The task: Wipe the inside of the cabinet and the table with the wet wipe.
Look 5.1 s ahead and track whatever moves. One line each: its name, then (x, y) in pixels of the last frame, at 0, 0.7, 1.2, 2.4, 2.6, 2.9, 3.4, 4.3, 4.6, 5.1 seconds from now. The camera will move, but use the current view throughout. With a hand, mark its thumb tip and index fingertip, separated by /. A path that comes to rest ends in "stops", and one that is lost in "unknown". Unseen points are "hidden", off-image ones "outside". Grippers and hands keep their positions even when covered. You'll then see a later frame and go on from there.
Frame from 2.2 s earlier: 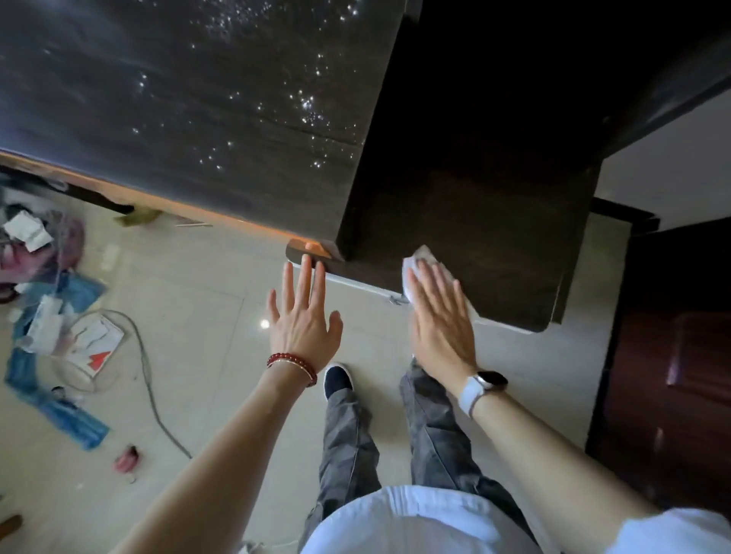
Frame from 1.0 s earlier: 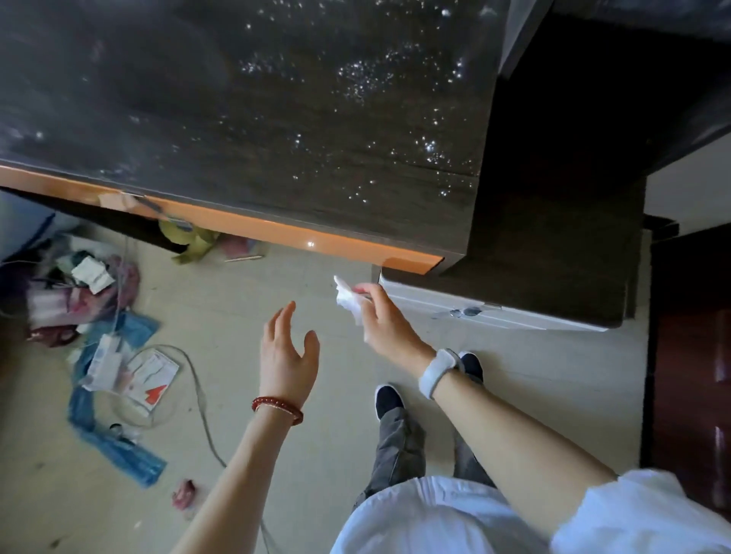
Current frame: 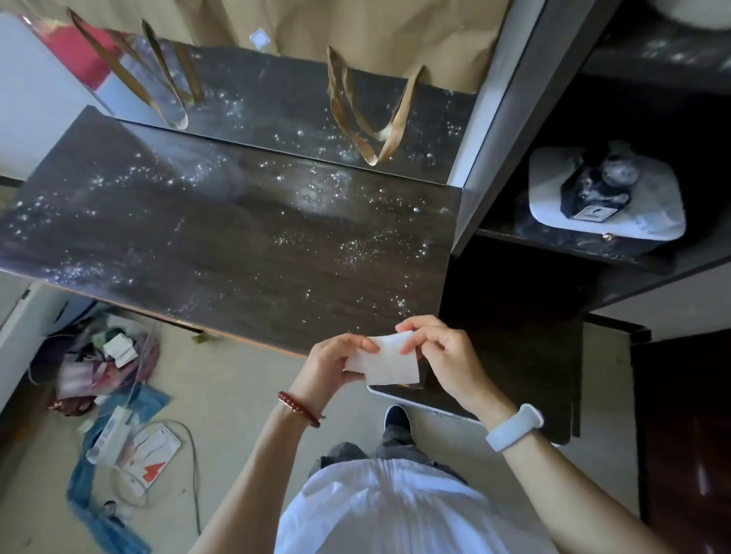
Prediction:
white wet wipe: (386, 359) (416, 331) (394, 314) (396, 306) (283, 314) (365, 283) (409, 291) (434, 258) (365, 258) (428, 220)
left hand: (359, 354)/(376, 355) (326, 294)/(329, 263) (324, 297)/(325, 268) (276, 269)/(277, 240) (269, 261)/(276, 240) (265, 253)/(272, 235) (297, 231)/(294, 206) stops
right hand: (422, 345)/(400, 353) (394, 355)/(402, 327) (370, 327)/(386, 304) (384, 322)/(408, 298) (269, 326)/(284, 296) (345, 285)/(377, 272) (361, 283)/(397, 277) (406, 260)/(429, 248) (344, 275)/(353, 253) (409, 224)/(425, 222)

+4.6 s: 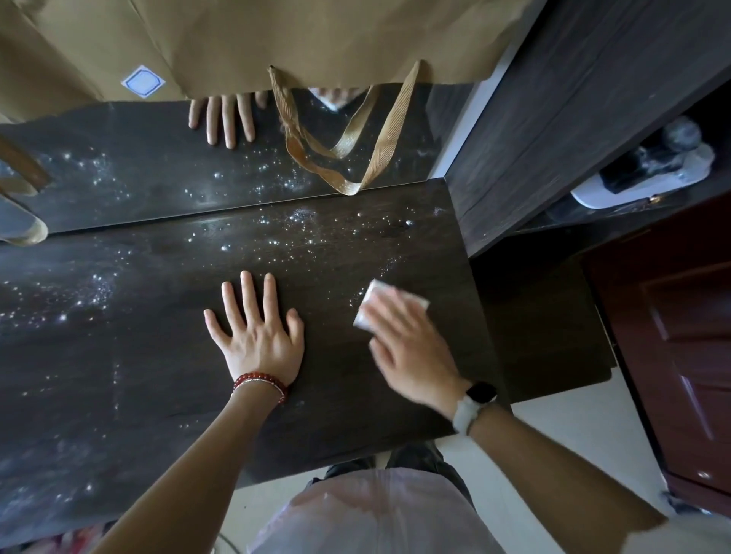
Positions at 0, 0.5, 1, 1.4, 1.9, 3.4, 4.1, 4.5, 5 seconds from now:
white wet wipe: (386, 306) (432, 232) (434, 211) (417, 211) (189, 244) (184, 296) (399, 290) (380, 333) (233, 413)
left hand: (290, 311)/(265, 282) (290, 311)/(265, 282) (289, 312)/(266, 283) (289, 312)/(268, 282) (143, 314)/(117, 287) (125, 324)/(112, 289) (124, 323)/(113, 288) (133, 338)/(125, 308) (138, 400)/(134, 368)
right hand: (374, 337)/(366, 305) (417, 247)/(422, 232) (414, 213)/(432, 197) (398, 220)/(405, 199) (163, 268)/(175, 248) (160, 329)/(159, 296) (376, 296)/(392, 278) (364, 355)/(372, 325) (222, 449)/(212, 408)

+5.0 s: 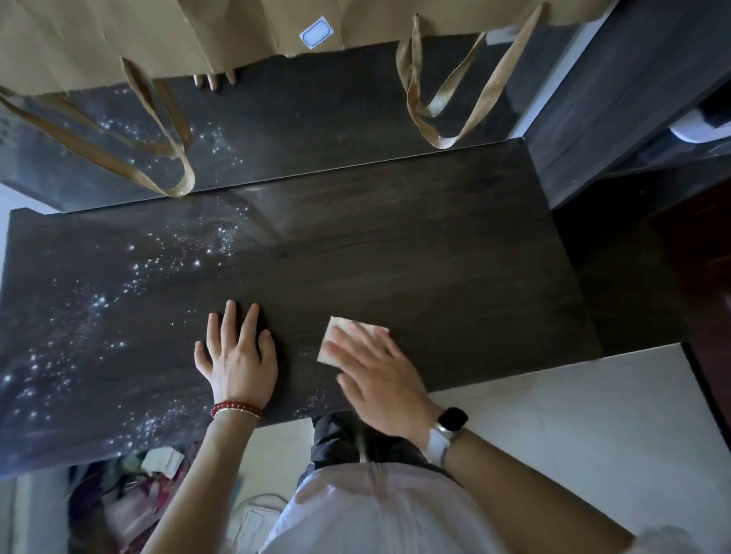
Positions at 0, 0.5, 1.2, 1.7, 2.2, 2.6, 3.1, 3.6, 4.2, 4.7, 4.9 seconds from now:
white wet wipe: (348, 340) (283, 391) (332, 372) (246, 377) (116, 429) (17, 437) (1, 424) (49, 341) (186, 330) (140, 302) (174, 298)
left hand: (264, 331)/(255, 307) (213, 355)/(211, 329) (122, 410)/(110, 373) (41, 446)/(15, 413) outside outside outside outside (28, 364)/(9, 340) (8, 352)/outside (2, 351)/outside
right hand: (342, 369)/(329, 337) (273, 423)/(267, 384) (304, 390)/(328, 356) (224, 408)/(240, 369) (98, 467)/(107, 425) outside/(5, 435) outside (40, 368)/(53, 340) (164, 345)/(177, 321) (114, 327)/(131, 305) (157, 328)/(164, 299)

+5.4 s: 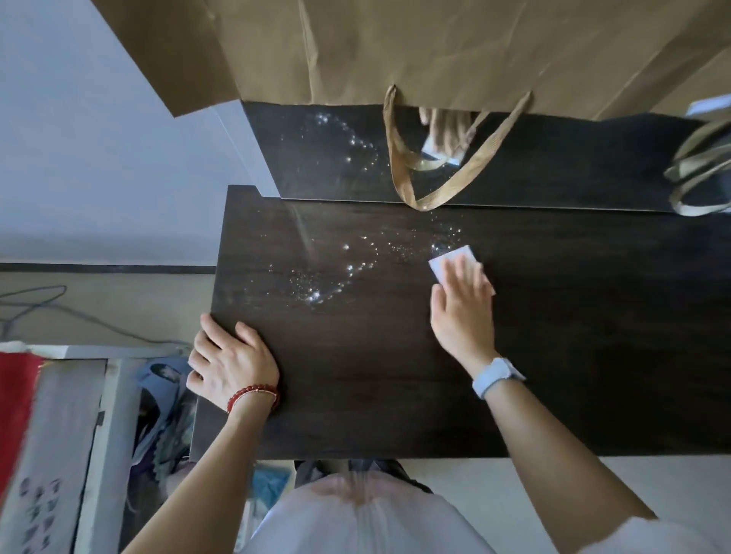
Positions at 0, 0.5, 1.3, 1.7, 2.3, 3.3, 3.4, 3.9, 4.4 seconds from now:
white wet wipe: (457, 268) (466, 238) (333, 242) (319, 298) (302, 314) (263, 362) (265, 357) (269, 367) (245, 401)
left hand: (238, 324)/(205, 318) (237, 326)/(203, 319) (237, 323)/(203, 318) (238, 323)/(210, 318) (221, 338)/(207, 308) (286, 388)/(282, 352) (278, 381)/(271, 340) (277, 391)/(282, 356) (244, 383)/(241, 356)
right hand: (439, 283)/(440, 259) (447, 251)/(453, 228) (317, 270)/(309, 251) (308, 333)/(300, 302) (302, 342)/(291, 313) (347, 345)/(347, 311) stops

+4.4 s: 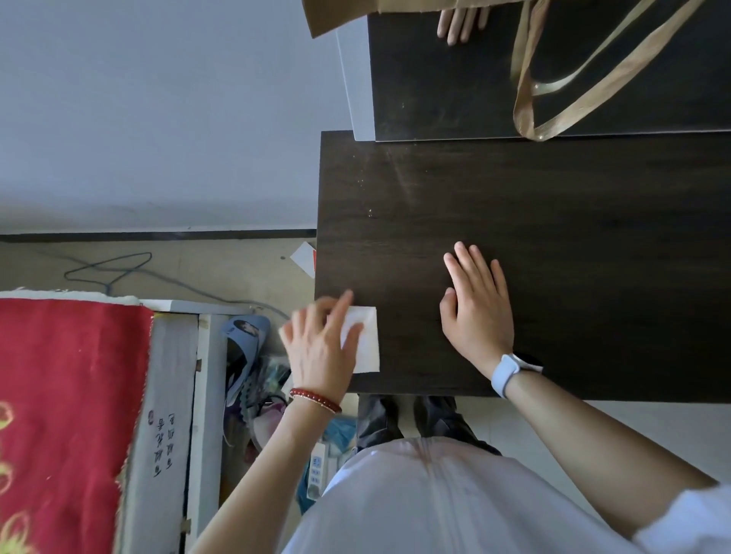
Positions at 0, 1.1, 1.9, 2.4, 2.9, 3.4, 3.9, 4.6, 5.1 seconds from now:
white wet wipe: (358, 339) (361, 326) (431, 259) (437, 173) (413, 157) (479, 160) (497, 165) (427, 317) (377, 379)
left hand: (357, 322)/(348, 298) (378, 338)/(358, 300) (444, 276)/(436, 234) (454, 192)/(446, 152) (429, 169)/(395, 142) (488, 181)/(477, 145) (502, 185)/(491, 148) (434, 339)/(422, 295) (388, 397)/(379, 354)
right hand: (453, 288)/(449, 256) (452, 291)/(449, 256) (472, 272)/(476, 235) (487, 254)/(497, 222) (516, 247)/(525, 217) (563, 266)/(558, 236) (582, 284)/(587, 252) (553, 360)/(569, 328) (466, 428)/(454, 386)

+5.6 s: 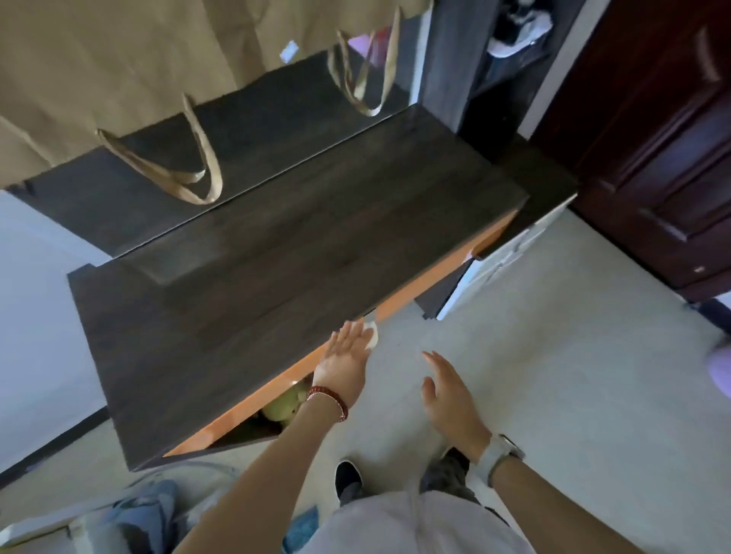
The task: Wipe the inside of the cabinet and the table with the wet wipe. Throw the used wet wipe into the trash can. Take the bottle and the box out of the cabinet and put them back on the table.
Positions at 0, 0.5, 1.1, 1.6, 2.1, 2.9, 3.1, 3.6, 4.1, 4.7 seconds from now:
white wet wipe: (367, 336) (649, 313) outside outside outside outside outside hidden hidden hidden
left hand: (361, 347)/(370, 316) (652, 287)/(642, 309) outside outside outside outside outside outside (632, 36)/(606, 23) (539, 32)/outside
right hand: (424, 377)/(422, 350) (657, 320)/(665, 299) outside outside outside outside outside outside (722, 4)/(691, 5) (544, 19)/outside

